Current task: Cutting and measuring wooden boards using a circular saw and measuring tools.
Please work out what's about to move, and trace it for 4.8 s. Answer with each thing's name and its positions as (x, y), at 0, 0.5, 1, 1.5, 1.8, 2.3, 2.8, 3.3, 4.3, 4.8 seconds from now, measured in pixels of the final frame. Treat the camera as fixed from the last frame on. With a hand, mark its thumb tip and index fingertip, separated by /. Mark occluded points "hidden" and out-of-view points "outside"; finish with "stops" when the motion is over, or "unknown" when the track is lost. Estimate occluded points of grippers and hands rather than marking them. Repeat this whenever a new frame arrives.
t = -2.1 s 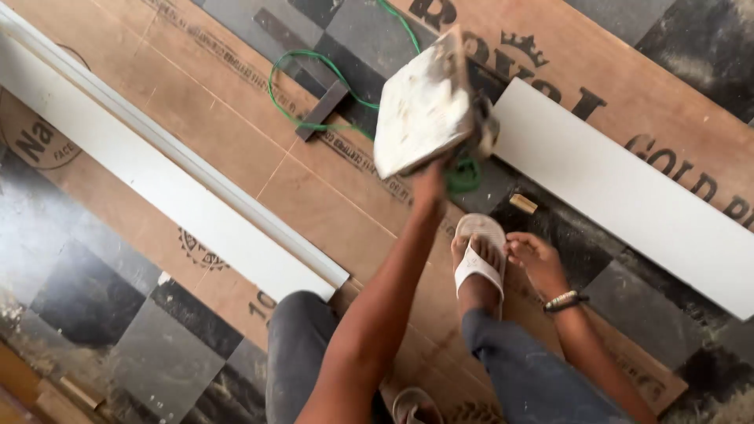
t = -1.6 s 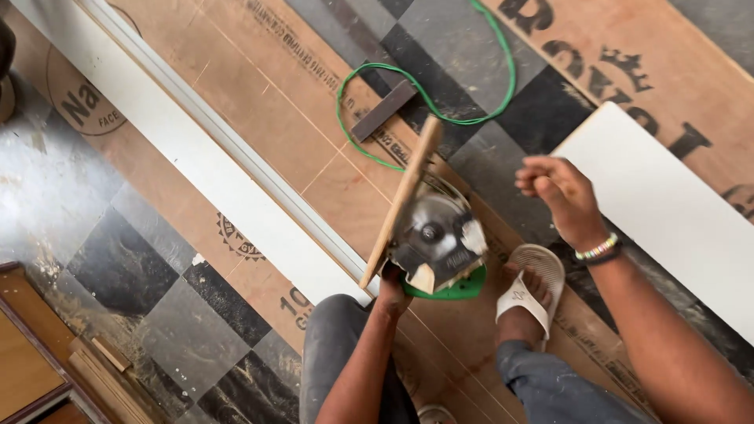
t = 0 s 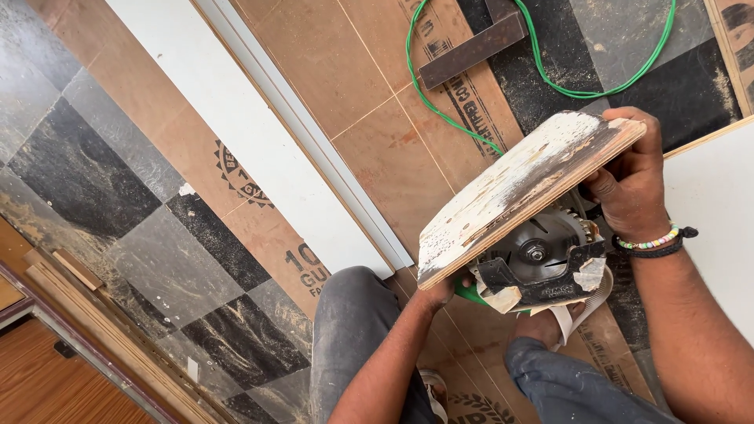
green circular saw with wooden base plate: (528, 219) (527, 223) (527, 222) (528, 221) (527, 222) (526, 220) (527, 221) (512, 222) (546, 225) (560, 188)
left hand: (463, 261)/(470, 265) (464, 259)/(471, 263) (463, 261)/(469, 267) (464, 263)/(469, 270) (464, 261)/(469, 269) (463, 262)/(468, 267) (463, 263)/(468, 267) (449, 258)/(451, 256) (564, 295)/(551, 282) (627, 290)/(607, 263)
right hand: (590, 176)/(608, 123) (592, 181)/(613, 128) (593, 183)/(615, 132) (594, 183)/(615, 128) (595, 182)/(616, 125) (596, 179)/(619, 118) (621, 191)/(628, 121) (662, 211)/(601, 171) (674, 214)/(616, 201) (639, 220)/(604, 211)

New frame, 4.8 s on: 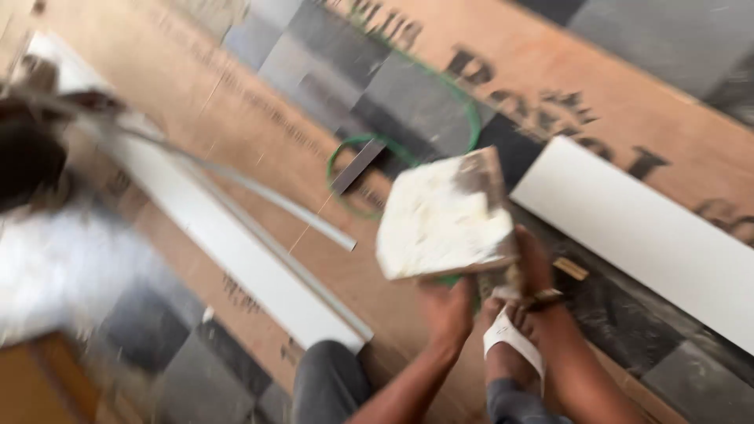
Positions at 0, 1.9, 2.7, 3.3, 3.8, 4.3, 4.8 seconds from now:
green circular saw with wooden base plate: (448, 224) (460, 202) stops
small wooden spacer block: (570, 269) hidden (360, 304) stops
long white laminated board: (200, 212) (200, 212) (261, 295) (268, 300) (269, 300) (268, 292) (269, 288)
left hand: (467, 270)/(458, 257) (339, 346)/(306, 342) (340, 360)/(304, 355) (332, 359)/(311, 347) (330, 360)/(313, 346) (345, 353)/(313, 345) (346, 350)/(318, 345)

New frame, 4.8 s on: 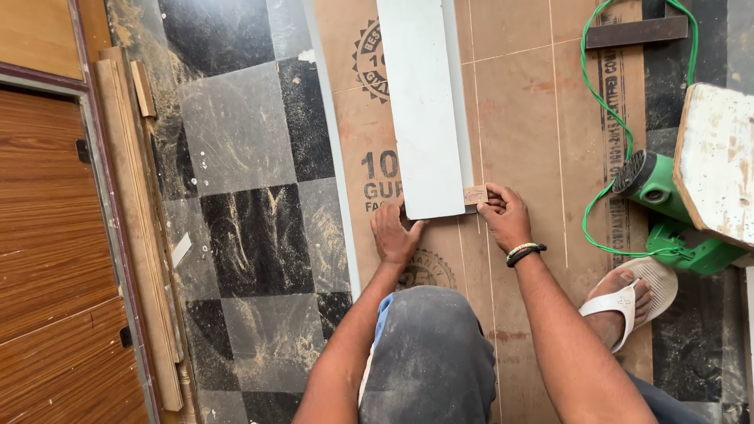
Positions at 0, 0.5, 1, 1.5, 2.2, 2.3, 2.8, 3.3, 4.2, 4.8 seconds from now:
long white laminated board: (422, 106) (422, 114) (421, 120) (413, 123) (420, 118) (419, 117) (424, 103) (439, 99) (456, 95) outside
left hand: (423, 223)/(401, 198) (425, 222)/(403, 200) (424, 223)/(401, 198) (415, 224)/(393, 199) (420, 222)/(392, 197) (420, 222)/(393, 197) (412, 212)/(390, 199) (411, 212)/(393, 197) (413, 208)/(394, 206) (421, 198)/(404, 131)
right hand: (480, 206)/(487, 186) (482, 209)/(487, 187) (476, 206)/(485, 187) (471, 207)/(480, 189) (468, 210)/(475, 188) (467, 210)/(475, 188) (463, 202)/(471, 188) (465, 201)/(473, 191) (468, 199)/(475, 196) (468, 201)/(479, 203)

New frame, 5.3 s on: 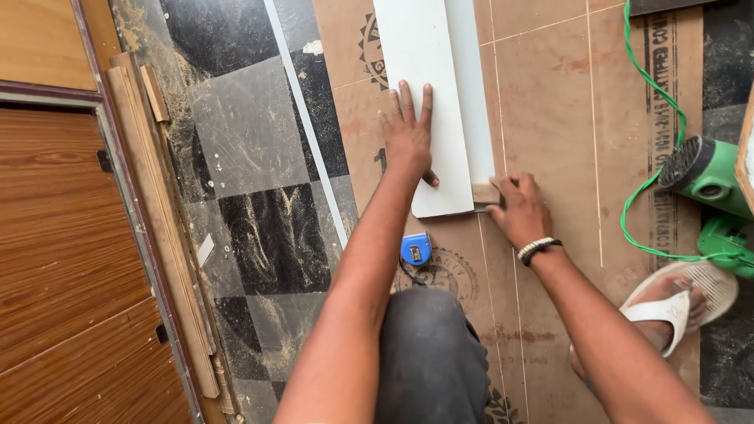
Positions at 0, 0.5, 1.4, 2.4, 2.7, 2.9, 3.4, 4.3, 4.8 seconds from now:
green circular saw with wooden base plate: (719, 183) (719, 183) (719, 183) outside (603, 190) (563, 220) (546, 239) (542, 208) (535, 163)
small wooden spacer block: (485, 193) (632, 108) stops
left hand: (434, 187)/(426, 84) (435, 187)/(425, 81) (433, 183)/(423, 74) (424, 168)/(422, 76) (427, 180)/(422, 78) (430, 181)/(423, 77) (436, 181)/(427, 76) stops
right hand: (488, 209)/(497, 172) (412, 280)/(412, 244) (670, 280)/(647, 265) outside (621, 236)/(623, 202) (565, 277)/(555, 251) (566, 308)/(537, 304) (559, 274)/(532, 274) (555, 220)/(527, 227)

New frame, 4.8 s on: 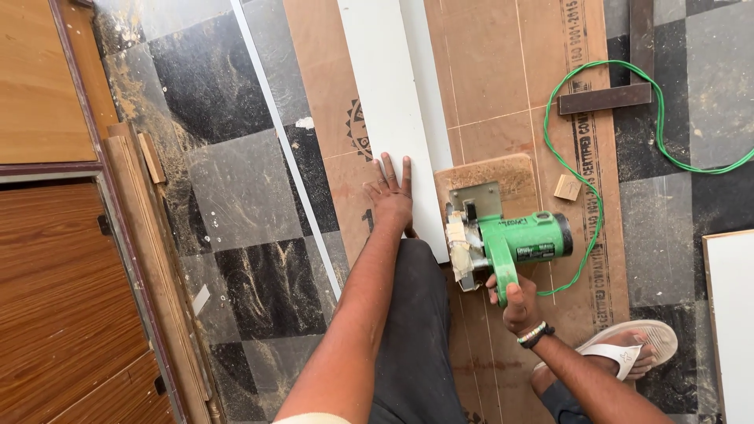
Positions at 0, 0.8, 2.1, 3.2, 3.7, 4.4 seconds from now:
green circular saw with wooden base plate: (495, 228) (486, 151) outside outside outside outside
left hand: (415, 237)/(404, 156) (404, 223)/(404, 156) (413, 234)/(402, 157) outside outside outside
right hand: (511, 284)/(491, 284) (500, 188)/(476, 197) outside outside outside outside

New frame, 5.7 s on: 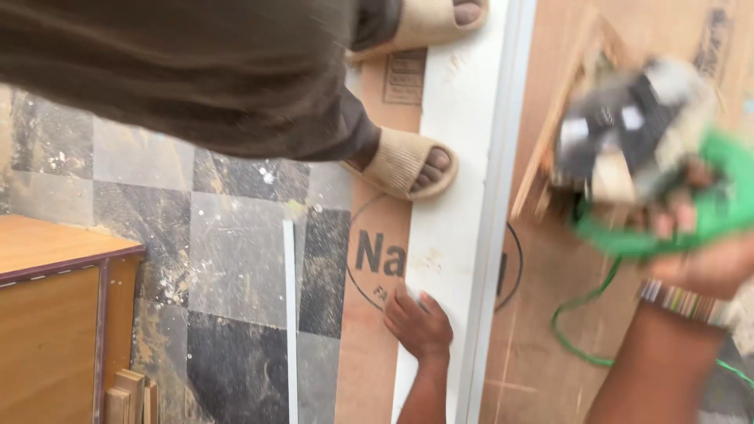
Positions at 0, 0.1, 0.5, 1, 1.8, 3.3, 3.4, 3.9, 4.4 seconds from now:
green circular saw with wooden base plate: (636, 153) (642, 228) (618, 382) outside outside outside outside outside outside
left hand: (425, 297)/(400, 284) (421, 301)/(399, 290) (417, 294)/(401, 291) (415, 327)/(393, 311) outside outside outside outside outside
right hand: outside/(702, 199) outside/(703, 312) outside outside outside outside outside outside outside

